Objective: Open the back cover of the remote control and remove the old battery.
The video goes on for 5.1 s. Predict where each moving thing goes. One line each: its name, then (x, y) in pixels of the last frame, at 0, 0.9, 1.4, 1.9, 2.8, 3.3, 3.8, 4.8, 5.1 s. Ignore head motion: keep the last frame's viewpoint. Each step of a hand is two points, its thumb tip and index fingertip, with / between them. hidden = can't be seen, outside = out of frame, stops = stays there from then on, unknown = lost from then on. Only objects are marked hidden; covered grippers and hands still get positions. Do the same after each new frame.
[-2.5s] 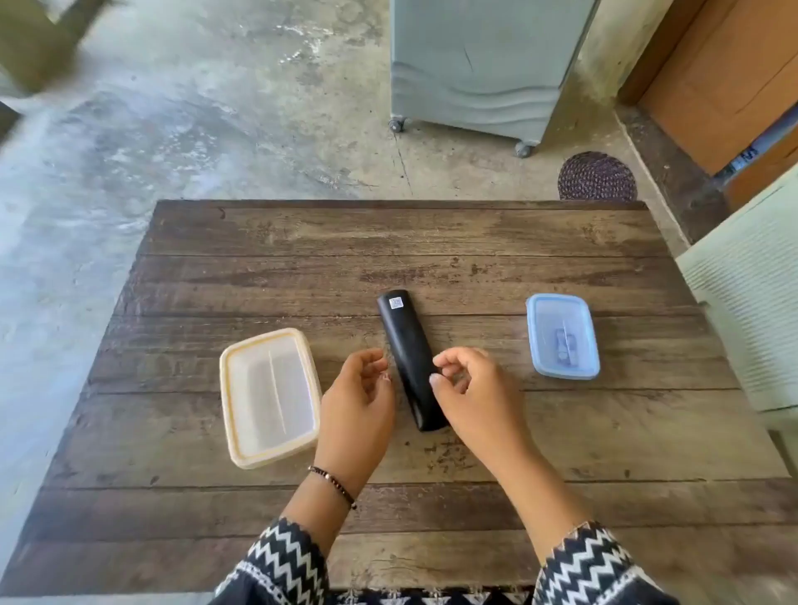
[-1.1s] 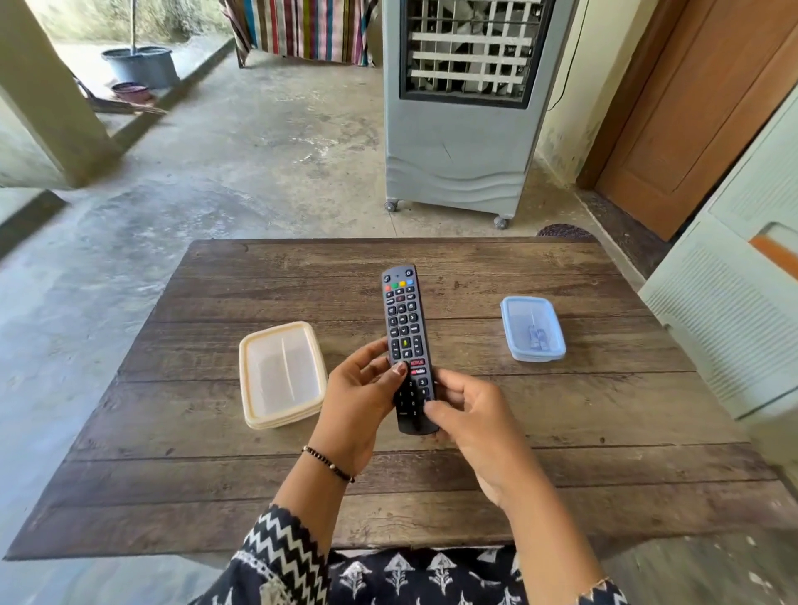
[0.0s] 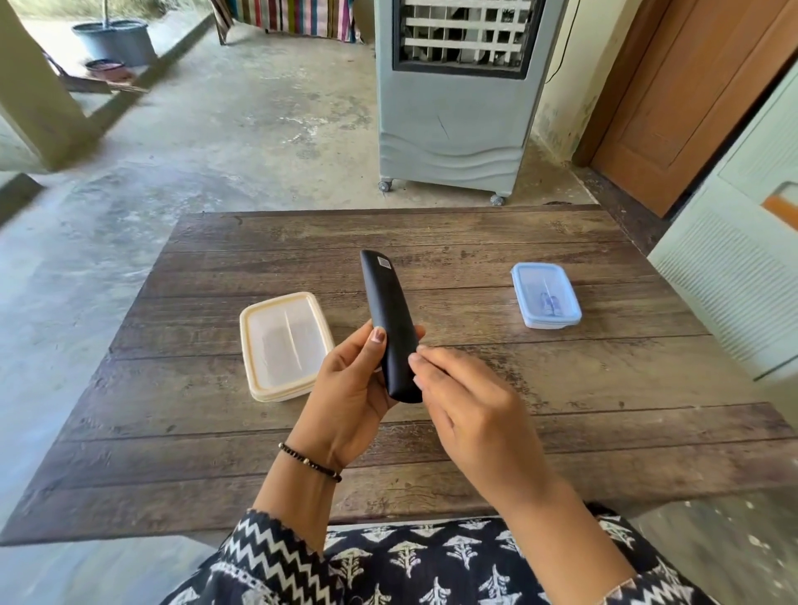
black remote control: (393, 326) (401, 324) (417, 336) (409, 346) (408, 352) (406, 353) (403, 354) (419, 363) (420, 364)
black battery cover: (407, 362) (419, 363) (483, 327) hidden hidden hidden hidden hidden hidden
blue and white battery: hidden hidden (433, 367) (424, 377) (422, 383) hidden hidden (430, 401) (430, 400)
left hand: (384, 332)/(413, 319) (395, 330)/(422, 320) (410, 347)/(432, 325) (404, 360)/(422, 328) (404, 363)/(428, 339) (405, 370)/(425, 344) (401, 365)/(424, 343) (414, 374)/(435, 349) (418, 380)/(437, 354)
right hand: (426, 376)/(416, 354) (435, 373)/(425, 344) (501, 326)/(488, 313) (491, 401)/(479, 370) (435, 404)/(431, 394) (431, 418)/(426, 387) (429, 401)/(425, 384) (432, 421)/(432, 393) (430, 420)/(445, 396)

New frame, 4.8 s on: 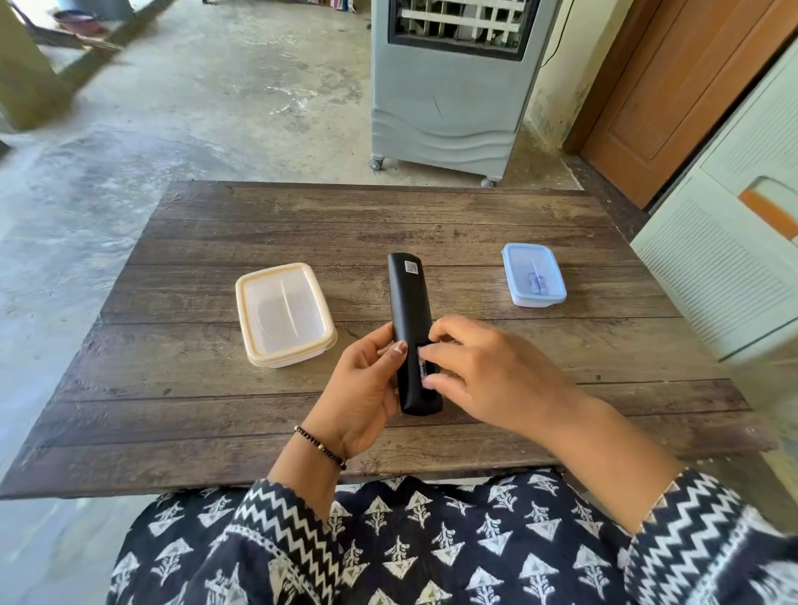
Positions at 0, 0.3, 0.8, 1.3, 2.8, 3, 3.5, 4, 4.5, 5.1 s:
black remote control: (414, 333) (414, 335) (404, 327) (404, 329) (420, 337) (420, 339) (424, 339) (423, 340) (489, 321) (417, 349)
blue and white battery: (424, 368) (424, 367) (418, 357) (419, 358) (526, 396) stops
blue and white battery: hidden hidden hidden hidden (433, 357) (433, 358) (435, 364) (436, 371) (491, 379) (552, 388)
left hand: (408, 343)/(429, 320) (412, 349)/(431, 325) (404, 337)/(424, 319) (401, 338)/(420, 318) (419, 347)/(433, 326) (420, 348)/(433, 327) (425, 353)/(444, 331) (421, 352)/(438, 327) (462, 365)/(470, 305) (415, 359)/(432, 344)
right hand: (425, 386)/(425, 361) (423, 386)/(438, 364) (424, 369)/(428, 363) (426, 376)/(416, 355) (513, 406)/(517, 396) (516, 404)/(520, 394) (439, 394)/(434, 343) (444, 384)/(435, 351) (464, 353)/(439, 344) (538, 383)/(540, 373)

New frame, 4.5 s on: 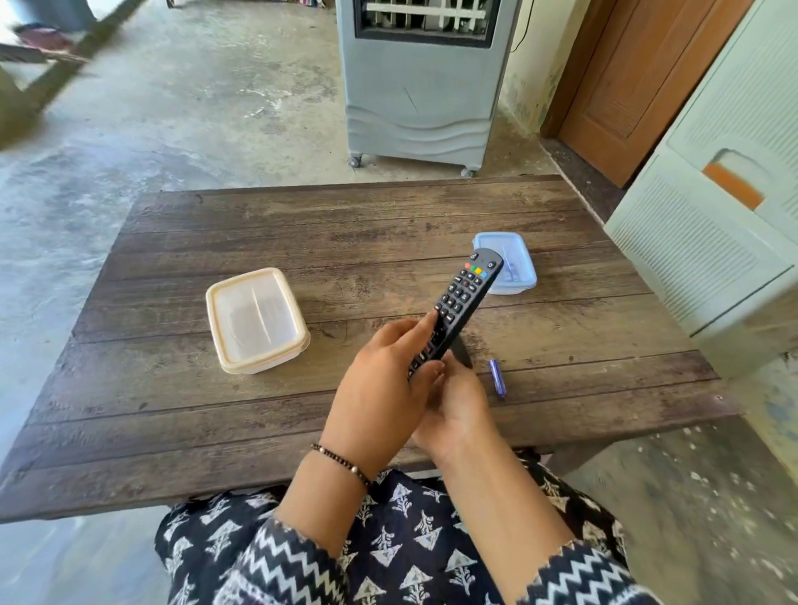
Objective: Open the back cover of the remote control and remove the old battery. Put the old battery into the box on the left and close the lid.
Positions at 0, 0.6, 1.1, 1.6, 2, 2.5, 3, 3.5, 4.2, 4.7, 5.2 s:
black remote control: (454, 312) (393, 347) (399, 338) (404, 341) (405, 332) (367, 341) stops
blue and white battery: (497, 377) (497, 377) (497, 377) (484, 376) (479, 379) (471, 380) stops
blue and white battery: (463, 368) (524, 373) (507, 379) (492, 375) (487, 378) stops
beige-rimmed clear lid: (257, 318) (257, 318) (257, 318) (257, 318) (257, 318) (257, 318) (264, 333) (285, 349) (289, 346) (298, 346) (255, 292)
larger white plastic box: (259, 327) (259, 327) (259, 327) (259, 327) (259, 327) (259, 327) (267, 343) (284, 356) (287, 354) (295, 353) (295, 352)
left hand: (431, 357)/(436, 298) (387, 355)/(402, 339) (400, 338)/(391, 330) (402, 332)/(384, 328) (395, 325)/(379, 334) (285, 341)/(254, 313) (251, 374)/(240, 367) (315, 398)/(218, 283) (322, 399)/(217, 294) (306, 393)/(218, 304) (318, 408)/(235, 306)
right hand: (437, 344)/(410, 338) (510, 369)/(513, 359) (493, 378)/(503, 364) (479, 389)/(480, 351) (475, 394)/(472, 348) (473, 369)/(476, 336) (325, 366)/(279, 320) (345, 372)/(294, 330) (309, 392)/(305, 352) (287, 395)/(276, 354) (252, 279)/(251, 280)

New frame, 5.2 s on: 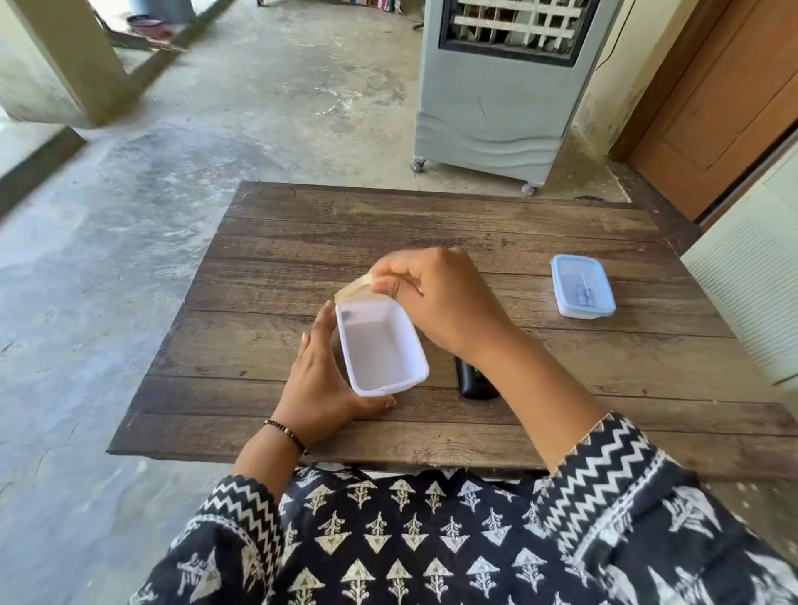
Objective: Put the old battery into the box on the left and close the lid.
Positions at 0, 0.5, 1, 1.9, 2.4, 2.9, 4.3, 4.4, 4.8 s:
blue and white battery: (546, 397) (546, 397) (546, 397) (546, 398) (420, 358) (349, 360) (333, 372) stops
blue and white battery: (555, 397) (555, 397) (555, 397) (563, 400) (470, 371) (377, 356) (383, 371) hidden hidden
beige-rimmed clear lid: (359, 287) (392, 270) (396, 279) (399, 281) (399, 281) (399, 281) (356, 311) (357, 330) (350, 346)
larger white plastic box: (380, 346) (360, 349) (359, 347) (363, 345) (363, 345) (363, 345) (348, 350) stops
left hand: (400, 400)/(333, 296) (383, 410)/(313, 297) (379, 420)/(304, 299) (559, 409)/(555, 368) (439, 376)/(414, 335) (361, 373)/(359, 340) (380, 391)/(290, 291) (380, 387)/(288, 289) (378, 390)/(307, 298)
right hand: (371, 276)/(366, 276) (392, 293)/(382, 284) (417, 314)/(405, 289) (553, 419)/(549, 371) (458, 390)/(453, 342) (375, 356)/(369, 325) (325, 337)/(380, 295) (319, 354)/(378, 299) (341, 356)/(360, 323)

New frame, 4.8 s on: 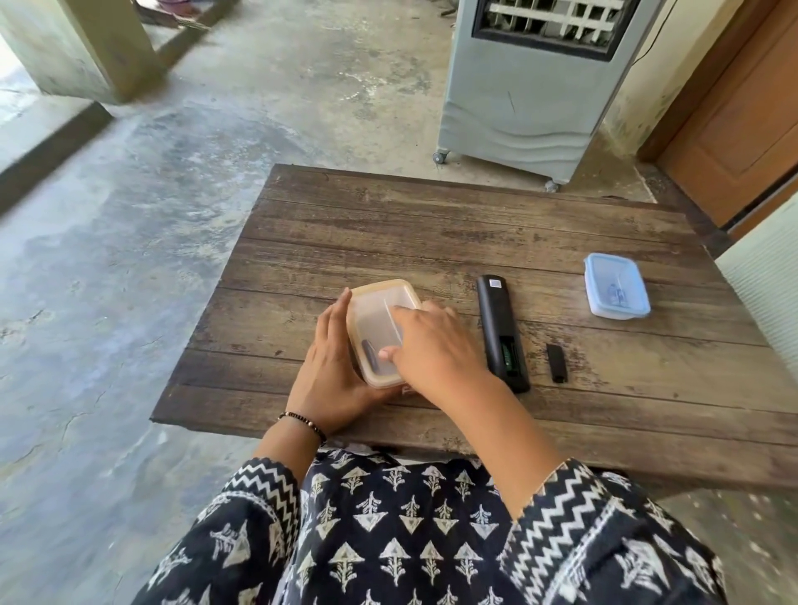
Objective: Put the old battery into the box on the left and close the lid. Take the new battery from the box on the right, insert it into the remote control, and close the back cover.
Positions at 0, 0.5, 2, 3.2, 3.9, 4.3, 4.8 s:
blue and white battery: (370, 355) (370, 355) (402, 369) (247, 395) hidden hidden hidden
blue and white battery: hidden hidden (410, 364) (261, 373) hidden hidden hidden
beige-rimmed clear lid: (388, 332) (387, 331) (386, 339) (233, 369) (211, 375) stops
larger white plastic box: (387, 339) (387, 338) (386, 346) (237, 375) (215, 384) stops
left hand: (414, 377)/(345, 283) (416, 376)/(350, 294) (347, 328)/(383, 362) (162, 387)/(168, 375) (306, 340)/(292, 315) (562, 319)/(558, 307) (597, 325)/(605, 320)
right hand: (377, 342)/(395, 311) (390, 341)/(398, 298) (436, 294)/(413, 332) (282, 363)/(278, 365) (423, 362)/(416, 358) (634, 325)/(629, 313) (640, 324)/(645, 312)

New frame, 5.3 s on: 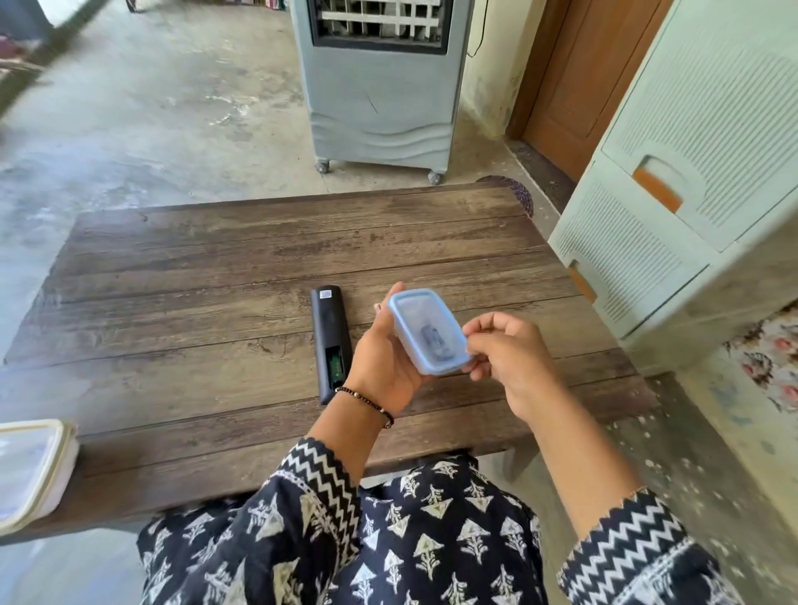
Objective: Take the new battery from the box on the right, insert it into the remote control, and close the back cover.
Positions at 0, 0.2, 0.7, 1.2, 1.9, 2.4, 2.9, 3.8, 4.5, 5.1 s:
black remote control: (333, 343) (333, 343) (333, 343) (333, 343) (333, 343) (333, 343) (333, 343) (327, 305) (325, 327) (280, 328)
blue plastic lid: (429, 329) (423, 334) (407, 303) (420, 307) (421, 333) (447, 332) (484, 305) (512, 326) stops
small white plastic box: (428, 336) (422, 341) (420, 349) (418, 357) (413, 346) (425, 343) (440, 330) (432, 341) (432, 341) hidden
blue and white battery: hidden hidden hidden hidden hidden hidden (449, 345) (449, 343) (429, 337) (365, 347)
left hand: (389, 301)/(412, 288) (384, 301)/(431, 304) (405, 316)/(433, 314) (400, 313)/(427, 307) (385, 313)/(424, 314) (387, 309)/(435, 319) (425, 309)/(434, 315) (361, 329)/(348, 312) (344, 360)/(314, 359) (265, 349)/(291, 351)
right hand: (470, 351)/(463, 340) (441, 319)/(446, 314) (390, 288)/(415, 300) (406, 281)/(431, 310) (406, 368)/(425, 349) (440, 348)/(440, 317) (511, 306)/(498, 303) (440, 349)/(440, 324) (437, 340)/(424, 335) (367, 339)/(364, 323)

